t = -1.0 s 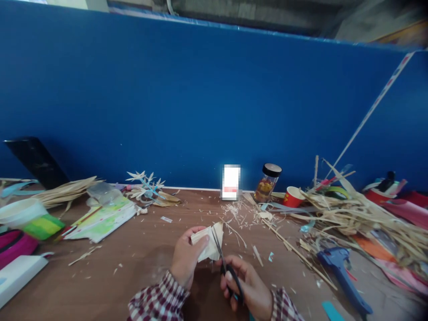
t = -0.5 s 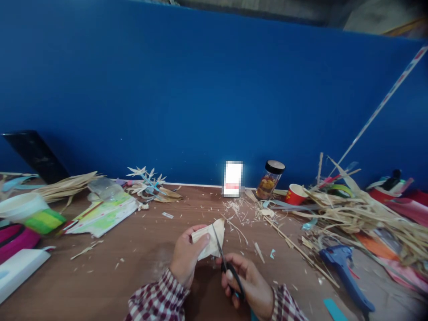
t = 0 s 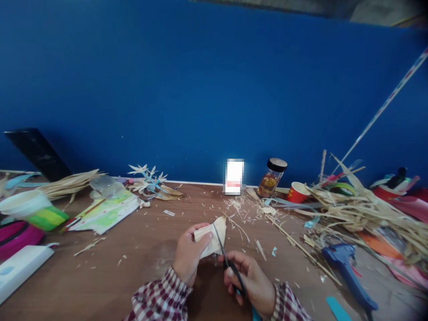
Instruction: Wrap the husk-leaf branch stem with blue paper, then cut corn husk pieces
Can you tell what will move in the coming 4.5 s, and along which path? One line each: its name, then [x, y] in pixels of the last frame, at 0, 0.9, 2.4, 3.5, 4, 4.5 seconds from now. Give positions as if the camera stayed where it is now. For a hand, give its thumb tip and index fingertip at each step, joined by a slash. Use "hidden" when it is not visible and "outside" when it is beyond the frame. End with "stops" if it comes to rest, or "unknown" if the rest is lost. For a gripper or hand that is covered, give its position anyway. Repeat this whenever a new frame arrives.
black-handled scissors: [227, 261] [227, 262] [226, 260] [251, 238] [260, 235] [260, 235]
rectangular corn husk piece: [209, 240] [209, 240] [208, 240] [199, 229] [217, 248] [238, 243]
left hand: [213, 232]/[208, 227] [213, 231]/[208, 227] [212, 232]/[207, 227] [198, 225]/[197, 219] [214, 236]/[212, 232] [193, 223]/[199, 216]
right hand: [225, 270]/[220, 262] [224, 267]/[220, 262] [222, 267]/[220, 264] [263, 240]/[261, 240] [220, 238]/[219, 240] [241, 233]/[240, 237]

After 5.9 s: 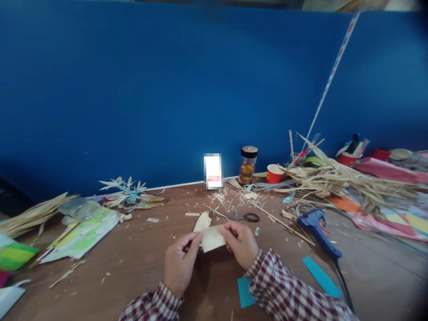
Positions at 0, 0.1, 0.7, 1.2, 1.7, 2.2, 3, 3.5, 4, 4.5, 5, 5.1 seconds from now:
rectangular corn husk piece: [213, 238] [226, 223] [213, 245] [213, 243] [218, 240] [209, 244] [213, 259] [211, 258] [212, 262] [213, 261] [213, 266] [213, 266]
left hand: [201, 236]/[201, 236] [190, 232]/[190, 232] [204, 245]/[209, 247] [209, 250]/[210, 244] [203, 246]/[204, 235] [205, 248]/[204, 253] [208, 250]/[209, 249] [204, 249]/[207, 244] [207, 251]/[209, 252] [201, 246]/[203, 239] [206, 254]/[211, 255] [206, 254]/[210, 258]
right hand: [222, 227]/[223, 235] [231, 218]/[233, 228] [220, 230]/[217, 236] [211, 243]/[210, 244] [216, 239]/[216, 243] [206, 255]/[208, 252] [211, 242]/[212, 248] [212, 244]/[212, 249] [211, 249]/[212, 251] [211, 247]/[213, 250] [215, 249]/[213, 252] [216, 247]/[214, 249]

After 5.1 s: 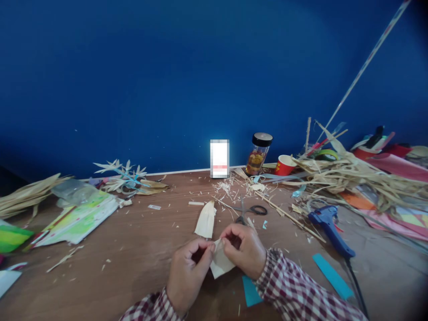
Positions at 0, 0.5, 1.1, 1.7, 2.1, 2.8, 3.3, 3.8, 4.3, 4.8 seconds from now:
rectangular corn husk piece: [220, 260] [215, 249] [211, 265] [208, 257] [207, 255] [209, 246] [208, 240] [211, 237] [209, 238] [198, 231]
left hand: [213, 248]/[216, 251] [206, 239]/[208, 239] [210, 243]/[212, 246] [204, 238]/[206, 240] [201, 238]/[204, 235] [196, 232]/[196, 219] [216, 244]/[212, 237] [214, 247]/[215, 236] [211, 242]/[212, 239] [202, 234]/[201, 232]
right hand: [223, 240]/[221, 243] [222, 233]/[221, 238] [212, 251]/[219, 258] [213, 252]/[216, 255] [212, 251]/[221, 259] [218, 245]/[227, 255] [218, 242]/[223, 254] [221, 235]/[225, 250] [221, 236]/[223, 250] [226, 232]/[224, 216]

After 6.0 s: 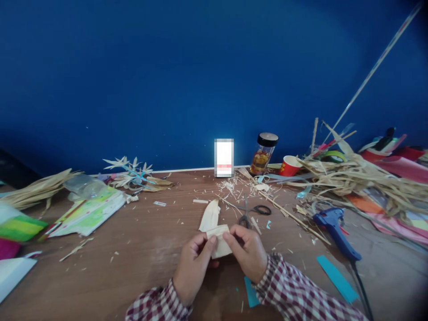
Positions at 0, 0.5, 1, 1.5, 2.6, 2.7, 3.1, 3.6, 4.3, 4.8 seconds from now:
rectangular corn husk piece: [219, 242] [227, 249] [231, 243] [232, 245] [216, 226] stops
left hand: [216, 238]/[220, 236] [223, 245]/[221, 257] [227, 250]/[224, 264] [226, 259]/[231, 242] [213, 238]/[213, 236] [212, 236]/[212, 236] [213, 237]/[212, 238] [214, 237]/[212, 239] [213, 233]/[202, 227] [217, 240]/[209, 221]
right hand: [225, 234]/[229, 246] [226, 231]/[227, 239] [233, 226]/[231, 232] [230, 227]/[230, 232] [224, 231]/[224, 234] [225, 229]/[225, 234] [224, 231]/[225, 233] [223, 233]/[227, 234] [224, 232]/[230, 227] [223, 236]/[230, 227]

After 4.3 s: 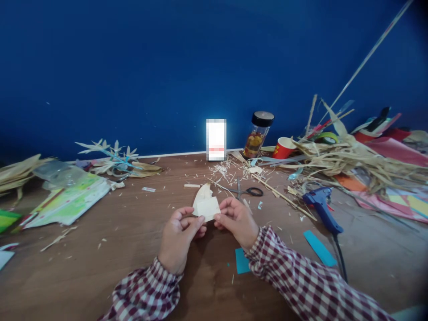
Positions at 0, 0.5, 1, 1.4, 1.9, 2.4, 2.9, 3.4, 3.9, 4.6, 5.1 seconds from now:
black-handled scissors: [243, 193] [243, 193] [243, 193] [243, 193] [243, 193] [243, 193] [243, 193] [243, 193] [240, 197] [247, 176] [248, 182]
rectangular corn husk piece: [208, 209] [208, 212] [208, 216] [205, 213] [210, 213] [211, 213] [207, 223] [206, 234] stops
left hand: [204, 216]/[193, 211] [208, 223]/[200, 205] [210, 227]/[204, 207] [205, 223]/[200, 206] [208, 222]/[201, 207] [204, 218]/[201, 207] [215, 230]/[207, 212] [215, 235]/[212, 216] [217, 237]/[215, 232] stops
right hand: [215, 215]/[221, 209] [214, 219]/[221, 210] [214, 221]/[220, 211] [214, 217]/[220, 212] [212, 219]/[218, 209] [214, 216]/[224, 210] [217, 212]/[226, 203] [212, 228]/[217, 213] [256, 188]/[253, 188] [260, 182]/[253, 171] [238, 194]/[237, 180]

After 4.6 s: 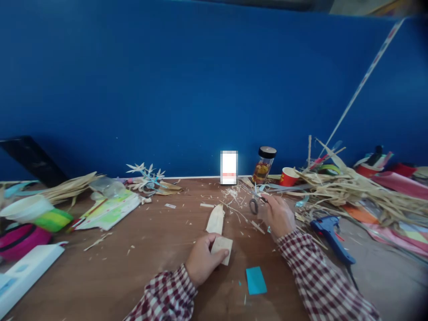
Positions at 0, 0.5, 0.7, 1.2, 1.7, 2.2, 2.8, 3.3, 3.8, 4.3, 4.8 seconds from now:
black-handled scissors: [257, 199] [257, 203] [254, 208] [244, 211] [240, 215] [249, 210] [232, 231] [224, 245] stops
rectangular corn husk piece: [222, 249] [223, 249] [223, 249] [221, 247] [220, 245] [217, 241] [200, 222] [190, 217] [192, 219] [192, 219] [196, 220]
left hand: [230, 251]/[228, 246] [230, 251]/[227, 246] [230, 251]/[227, 246] [228, 248]/[226, 245] [227, 245]/[225, 242] [224, 240]/[221, 236] [206, 220]/[202, 218] [192, 217]/[191, 214] [194, 219]/[192, 215] [194, 218]/[193, 215] [197, 220]/[196, 217]
right hand: [268, 204]/[262, 194] [250, 211]/[249, 200] [250, 214]/[250, 206] [245, 216]/[244, 200] [243, 221]/[239, 208] [253, 211]/[246, 205] [234, 237]/[226, 227] [234, 248]/[219, 248] stops

